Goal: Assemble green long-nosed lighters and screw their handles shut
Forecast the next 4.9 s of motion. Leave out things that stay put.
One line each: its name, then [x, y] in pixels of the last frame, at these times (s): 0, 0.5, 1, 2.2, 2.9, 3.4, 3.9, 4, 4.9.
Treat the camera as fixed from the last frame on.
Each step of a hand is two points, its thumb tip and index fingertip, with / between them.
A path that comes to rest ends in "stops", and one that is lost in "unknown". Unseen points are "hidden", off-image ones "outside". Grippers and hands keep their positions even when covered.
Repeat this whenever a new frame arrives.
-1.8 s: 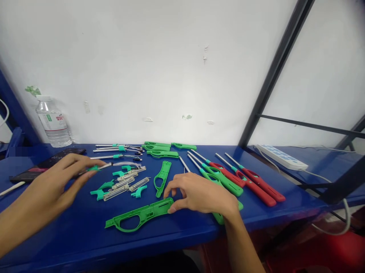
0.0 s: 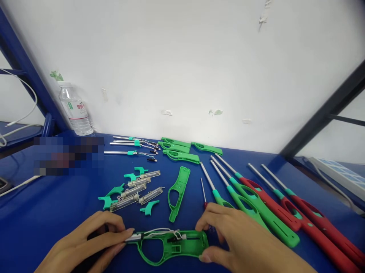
green handle shell half (base): [174, 246] [173, 248] outside [142, 272] outside outside stops
metal nozzle tube with teal collar and wires: [125, 259] outside outside outside outside outside outside stops
right hand: [201, 263]/[193, 237] [204, 262]/[196, 240] [172, 268]/[172, 258] [137, 256]/[139, 260] [134, 258]/[134, 256] [125, 262]/[132, 259] [131, 259]/[132, 261] [133, 258]/[131, 261] [140, 253]/[132, 259]

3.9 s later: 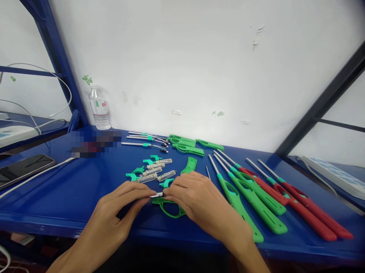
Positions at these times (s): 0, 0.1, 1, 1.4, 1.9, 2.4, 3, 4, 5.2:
metal nozzle tube with teal collar and wires: [155, 195] [155, 195] [155, 195] [155, 195] [155, 195] [154, 195] [155, 195] [154, 198] [151, 201]
right hand: [167, 197]/[165, 200] [167, 197]/[165, 200] [171, 196]/[166, 198] [169, 196]/[164, 198] [166, 197]/[164, 200] [167, 198]/[163, 198] [164, 199]/[162, 197] [162, 201]/[163, 202] [162, 203]/[160, 204]

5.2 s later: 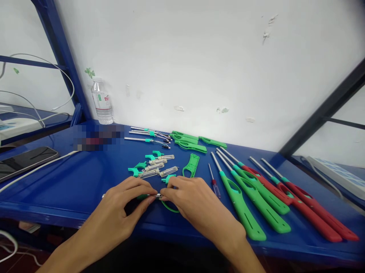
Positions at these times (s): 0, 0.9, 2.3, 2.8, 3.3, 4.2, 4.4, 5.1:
green handle shell half (base): [171, 206] hidden [185, 200] [185, 200] [186, 201] [188, 201] stops
metal nozzle tube with teal collar and wires: [154, 196] [149, 197] [118, 199] stops
teal plastic trigger: [168, 179] [168, 179] [168, 179] [168, 179] [168, 179] [173, 171] [173, 177] [174, 196]
right hand: [165, 198]/[162, 199] [157, 204]/[161, 200] [190, 180]/[189, 184] [191, 208]/[195, 204] [193, 204]/[196, 207] [194, 201]/[199, 206] stops

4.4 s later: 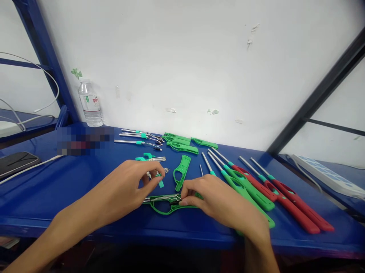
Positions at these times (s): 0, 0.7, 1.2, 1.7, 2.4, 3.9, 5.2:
teal plastic trigger: [159, 180] [161, 199] [160, 200] [163, 204] [167, 203] stops
left hand: [161, 176]/[165, 180] [150, 190]/[156, 199] [150, 192]/[155, 198] [149, 195]/[156, 205] [153, 197]/[156, 206] [148, 195]/[160, 203] [163, 203]/[162, 208]

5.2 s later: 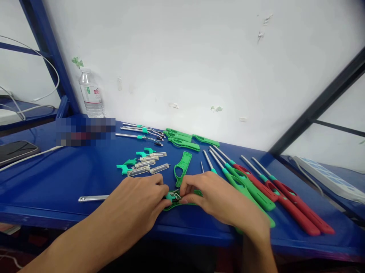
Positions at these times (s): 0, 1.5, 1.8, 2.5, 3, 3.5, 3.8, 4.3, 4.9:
metal nozzle tube with teal collar and wires: [98, 198] [98, 198] [101, 198] [105, 196] [108, 190] [104, 190] stops
teal plastic trigger: [169, 196] [169, 200] [169, 200] [167, 201] stops
left hand: [163, 198]/[162, 204] [162, 199]/[162, 207] [161, 199]/[161, 207] [159, 201]/[160, 208] [146, 205]/[157, 214] [153, 204]/[157, 212] [151, 205]/[154, 212] [151, 206]/[155, 213] [150, 206]/[157, 214]
right hand: [183, 198]/[185, 204] [182, 202]/[180, 212] [185, 203]/[182, 215] [184, 205]/[179, 214] [180, 205]/[182, 215] [176, 207]/[179, 212] [174, 210]/[178, 213] [173, 211]/[178, 215] [176, 210]/[181, 215]

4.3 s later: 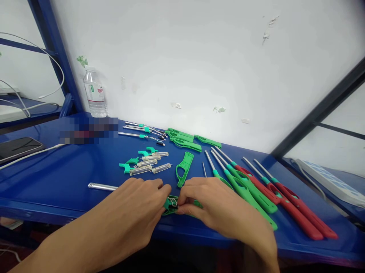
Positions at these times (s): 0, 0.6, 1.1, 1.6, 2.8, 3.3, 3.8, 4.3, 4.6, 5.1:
metal nozzle tube with teal collar and wires: [110, 188] [111, 188] [112, 187] [111, 188] [111, 188] [112, 188] [113, 187] [112, 187] [110, 187] [141, 193]
left hand: [153, 205]/[158, 212] [153, 205]/[160, 213] [152, 203]/[161, 212] [149, 202]/[162, 212] [146, 203]/[159, 213] [147, 202]/[162, 212] [150, 204]/[160, 214] [151, 201]/[161, 212] [158, 204]/[166, 206] [136, 184]/[148, 191]
right hand: [176, 211]/[181, 215] [179, 210]/[184, 215] [181, 208]/[181, 219] [182, 198]/[181, 207] [178, 188]/[181, 196] [179, 186]/[183, 195] [179, 186]/[183, 193] [178, 187]/[181, 194] [181, 180]/[179, 185] [185, 182]/[177, 181]

